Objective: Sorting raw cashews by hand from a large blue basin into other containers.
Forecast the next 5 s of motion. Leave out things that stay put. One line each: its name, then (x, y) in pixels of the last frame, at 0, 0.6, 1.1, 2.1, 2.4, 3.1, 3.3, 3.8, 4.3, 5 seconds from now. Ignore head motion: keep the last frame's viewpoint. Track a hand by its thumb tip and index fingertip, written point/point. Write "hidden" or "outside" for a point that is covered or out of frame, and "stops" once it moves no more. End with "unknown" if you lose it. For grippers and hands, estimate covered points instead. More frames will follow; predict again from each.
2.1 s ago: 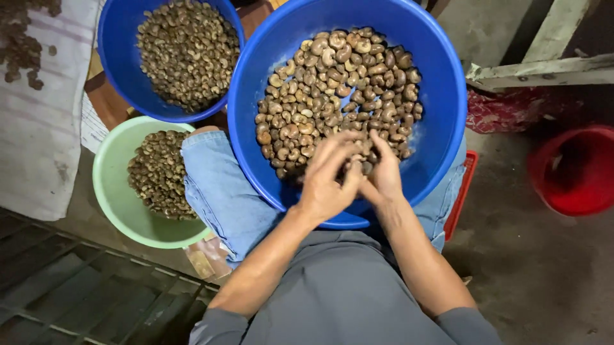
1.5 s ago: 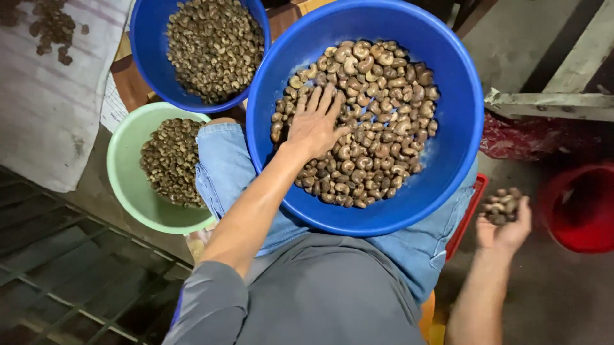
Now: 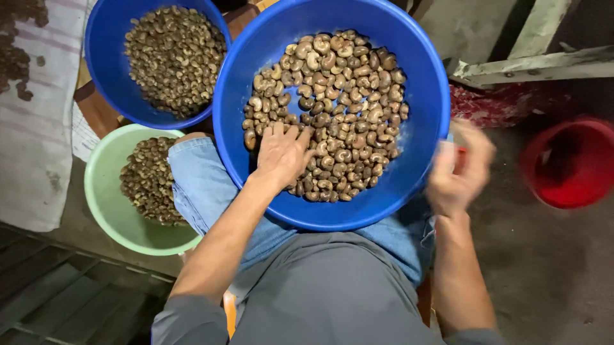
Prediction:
left hand: (312, 152)/(305, 128) (314, 131)/(326, 119) (314, 120)/(310, 121) (288, 103)/(291, 82) (293, 104)/(291, 96) (288, 81)/(292, 65) (287, 76)/(288, 52) (297, 77)/(290, 69) (290, 67)/(294, 68) (302, 79)/(299, 68)
right hand: (446, 138)/(457, 121) (341, 161)/(345, 129) (362, 120)/(369, 112) (320, 128)/(324, 121) (324, 126)/(329, 118) (331, 79)/(333, 83) (327, 87)/(331, 76) (323, 87)/(330, 84) (352, 86)/(344, 89) (328, 88)/(335, 72)

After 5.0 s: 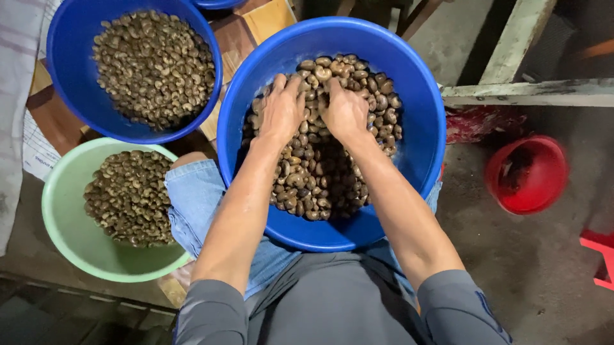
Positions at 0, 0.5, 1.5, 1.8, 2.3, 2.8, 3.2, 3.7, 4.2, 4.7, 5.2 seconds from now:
handful of raw cashews: hidden hidden hidden (276, 102) hidden hidden hidden hidden hidden hidden (335, 122)
left hand: (303, 93)/(300, 83) (314, 93)/(307, 79) (307, 100)/(292, 95) (267, 72)/(282, 81) (292, 105)/(295, 93) (295, 107)/(293, 103) (307, 111)/(311, 103) (314, 107)/(314, 98) (337, 135)/(328, 139) (360, 101)/(360, 88) (342, 102)/(343, 105)
right hand: (326, 103)/(333, 88) (330, 104)/(332, 103) (372, 94)/(361, 112) (338, 115)/(341, 106) (338, 136)/(339, 137) (335, 117)/(337, 106) (336, 129)/(341, 117) (357, 148)/(358, 116) (372, 157)/(374, 124) (366, 176)/(360, 154) (372, 146)/(368, 131)

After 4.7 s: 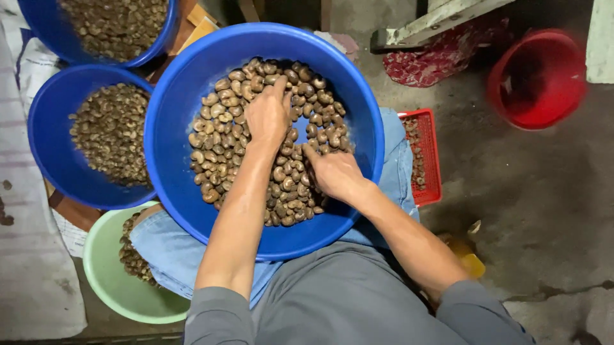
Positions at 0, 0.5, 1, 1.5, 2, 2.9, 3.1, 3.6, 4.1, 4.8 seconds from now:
handful of raw cashews: hidden hidden hidden (336, 134) (338, 138) hidden hidden (327, 154) (414, 163) hidden
handful of raw cashews: hidden (256, 137) (251, 146) hidden hidden (238, 147) (244, 147) (258, 153) (261, 168) hidden
left hand: (288, 95)/(283, 81) (252, 115)/(258, 116) (243, 121)/(252, 126) (274, 118)/(268, 108) (269, 123)/(260, 115) (228, 124)/(239, 126) (239, 130)/(247, 127) (255, 137)/(261, 141) (262, 142)/(268, 153) (431, 191)/(418, 165)
right hand: (321, 169)/(310, 148) (316, 136)/(309, 122) (307, 116)/(301, 104) (345, 113)/(323, 112) (335, 106)/(335, 121) (280, 150)/(282, 140) (280, 158)/(282, 145) (329, 128)/(310, 130) (425, 145)/(417, 148) (423, 178)/(414, 180)

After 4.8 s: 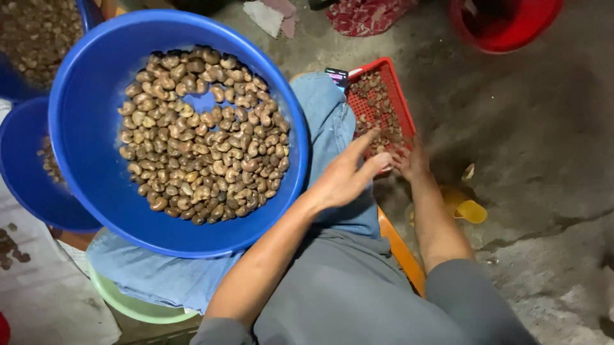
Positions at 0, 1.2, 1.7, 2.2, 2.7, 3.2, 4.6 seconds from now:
left hand: (388, 160)/(379, 131) (284, 164)/(275, 140) (267, 188)/(263, 172) (266, 187)/(263, 174) (266, 185)/(265, 174) (258, 159)/(261, 146) (234, 154)/(228, 135)
right hand: (417, 134)/(410, 137) (283, 140)/(275, 106) (284, 132)/(270, 101) (289, 92)/(279, 78) (273, 97)/(269, 82) (290, 108)/(283, 101) (263, 103)/(263, 88)

